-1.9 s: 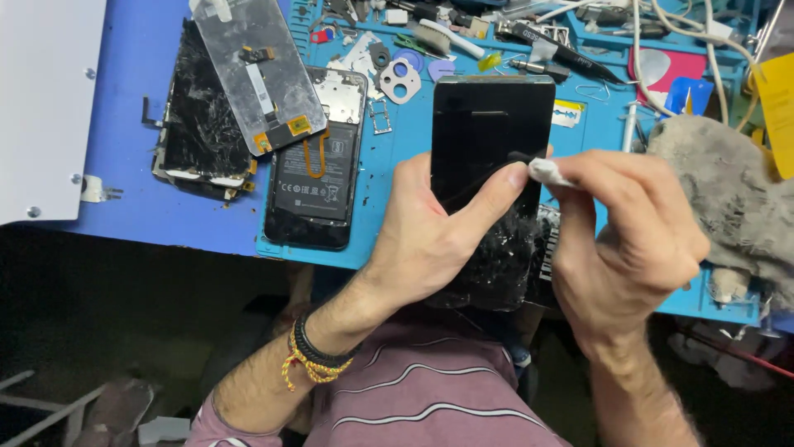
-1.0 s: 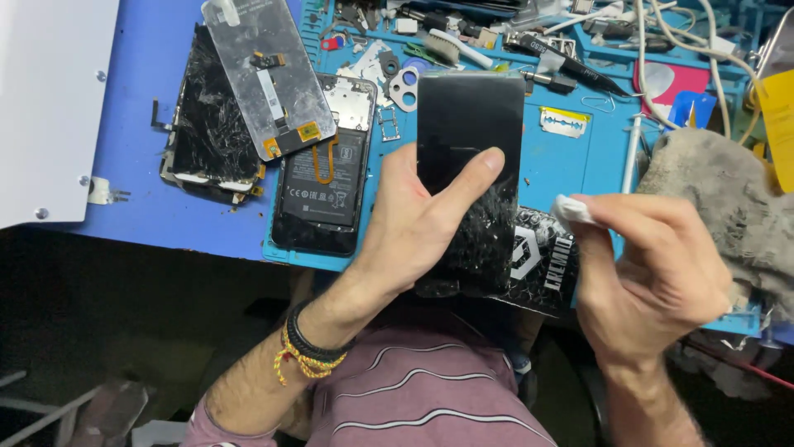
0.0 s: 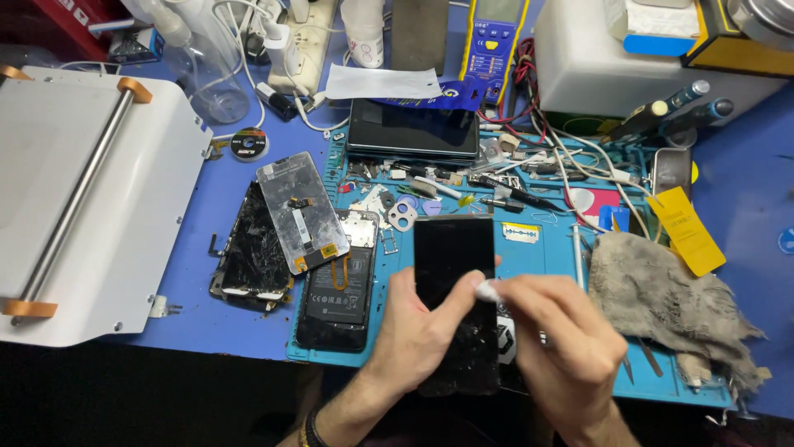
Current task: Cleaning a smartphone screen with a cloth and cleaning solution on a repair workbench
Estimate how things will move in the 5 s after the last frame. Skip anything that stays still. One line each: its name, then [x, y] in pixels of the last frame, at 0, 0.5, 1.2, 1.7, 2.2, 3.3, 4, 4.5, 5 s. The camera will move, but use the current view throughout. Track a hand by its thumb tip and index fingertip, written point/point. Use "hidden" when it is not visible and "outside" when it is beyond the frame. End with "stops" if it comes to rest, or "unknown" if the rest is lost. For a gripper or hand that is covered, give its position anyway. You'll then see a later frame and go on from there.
black phone screen panel: [457, 303] [453, 297] [460, 290] [469, 344] [474, 322] stops
small white cleaning cloth: [488, 292] [490, 298] [512, 361] [509, 388] [557, 360] [396, 337] [263, 364] [231, 374] [174, 403]
clear spray bottle: [201, 72] [201, 72] [201, 72] [201, 72] [201, 72] [201, 72] [201, 72] [276, 208] [384, 404]
left hand: [481, 272]/[496, 266] [480, 273]/[492, 259] [448, 262]/[460, 266] [462, 353]/[450, 276] [374, 366]/[377, 330] [400, 360]/[400, 310] [260, 375]/[246, 347] [219, 407]/[206, 397] [164, 441]/[174, 393]
right hand: [507, 290]/[492, 286] [510, 295]/[501, 296] [519, 361]/[519, 349] [513, 382]/[513, 373] [560, 355]/[567, 354] [411, 384]/[397, 355] [189, 108]/[196, 30] unknown

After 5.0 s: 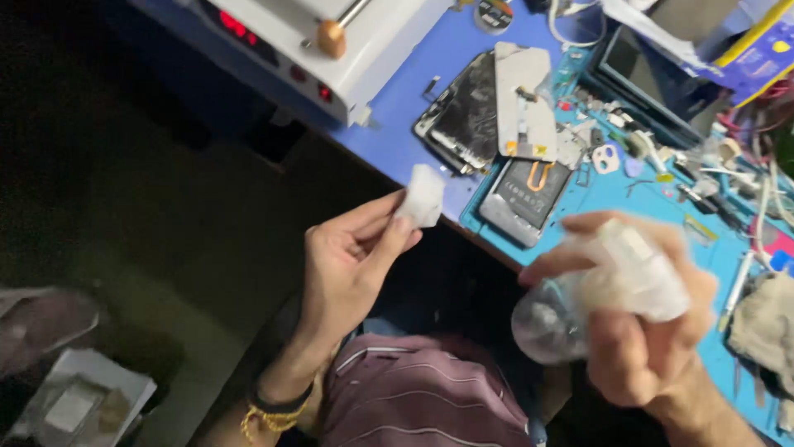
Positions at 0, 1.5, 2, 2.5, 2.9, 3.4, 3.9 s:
black phone screen panel: [636, 283] [636, 283] [636, 283] [636, 283] [640, 286] [649, 285] [675, 288]
small white cleaning cloth: [422, 197] [425, 208] [557, 273] [703, 387] [694, 341] [701, 350] [708, 349]
left hand: [409, 223]/[413, 190] [408, 205]/[421, 202] [540, 268]/[540, 264] [639, 312]/[621, 304] [661, 325]/[662, 247] [724, 326]/[686, 261] [747, 334]/[694, 255]

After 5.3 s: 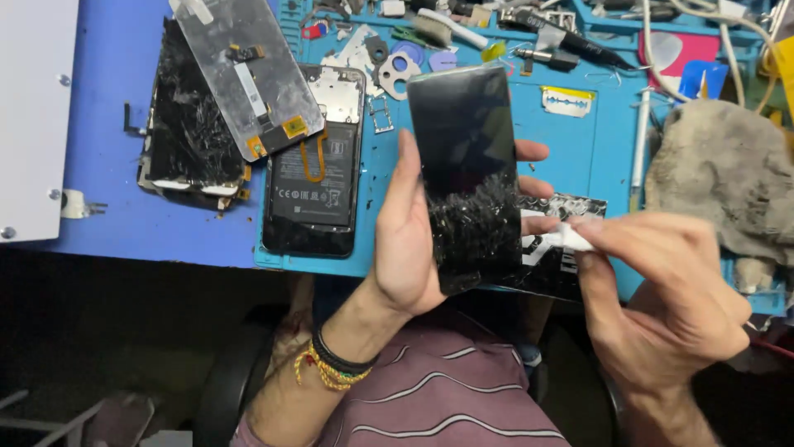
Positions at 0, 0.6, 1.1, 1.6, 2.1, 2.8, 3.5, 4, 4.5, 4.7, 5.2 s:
black phone screen panel: [466, 179] [492, 192] [482, 184] [484, 186] [486, 188] [484, 195] [486, 193] [487, 195] [487, 187] stops
small white cleaning cloth: [571, 237] [480, 173] [452, 182] [458, 197] [457, 193] [468, 184] [471, 175] [473, 182] [466, 196] [461, 198] [467, 172]
left hand: [407, 130]/[539, 152] [439, 153]/[465, 124] [442, 147]/[495, 145] [444, 143]/[514, 144] [452, 143]/[524, 147] [454, 144]/[529, 146] [456, 147]/[531, 151] [454, 149]/[519, 147] [455, 145]/[522, 145] [457, 145]/[528, 144] [455, 145]/[517, 146]
right hand: [592, 225]/[593, 223] [493, 185]/[482, 183] [490, 192]/[461, 188] [498, 204]/[466, 206] [495, 208]/[462, 200] [509, 199]/[481, 194] [502, 192]/[475, 189] [508, 206]/[481, 195] [502, 219]/[474, 207] [488, 220]/[473, 203] [496, 199]/[465, 192]

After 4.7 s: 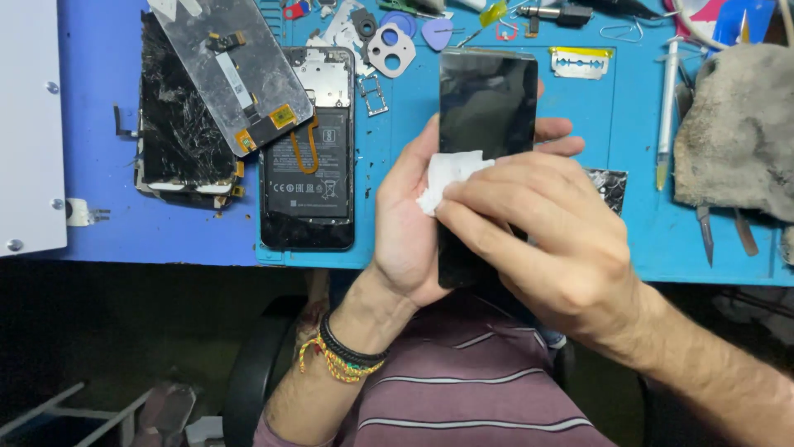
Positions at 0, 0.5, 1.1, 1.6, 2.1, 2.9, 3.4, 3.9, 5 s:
black phone screen panel: [488, 161] [493, 163] [489, 165] [484, 160] [484, 161] [492, 160] [504, 164] [513, 163] [498, 156]
small white cleaning cloth: [450, 178] [455, 148] [468, 169] [469, 156] [504, 122] [482, 126] [478, 175] [486, 180] [478, 114]
left hand: [446, 119]/[524, 111] [445, 119]/[513, 115] [446, 118]/[517, 103] [435, 110]/[534, 94] [435, 105]/[524, 88] [439, 109]/[510, 94] [452, 120]/[543, 124] [463, 118]/[549, 118] [453, 144]/[484, 127]
right hand: [481, 199]/[465, 182] [487, 176]/[454, 170] [506, 188]/[478, 168] [503, 196]/[469, 185] [522, 160]/[493, 160] [493, 159]/[468, 153] [495, 200]/[470, 188] [504, 189]/[477, 187] [488, 150]/[463, 147]

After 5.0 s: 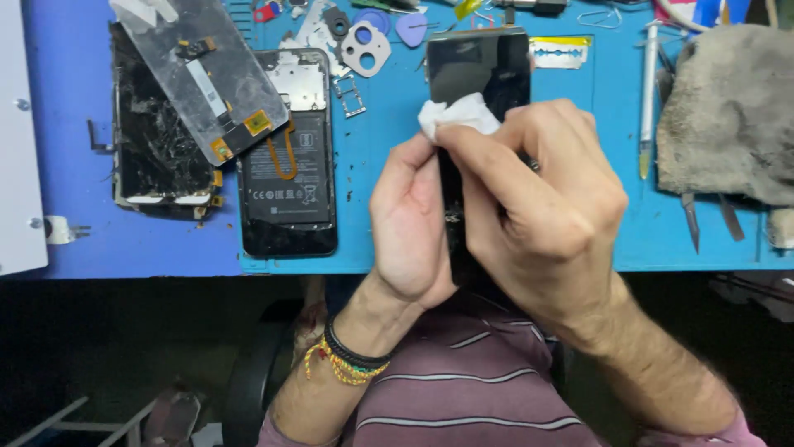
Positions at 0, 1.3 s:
small white cleaning cloth: [457, 117] [471, 150]
left hand: [438, 145]/[468, 127] [411, 108]/[447, 69]
right hand: [469, 153]/[444, 150] [505, 167]/[474, 163]

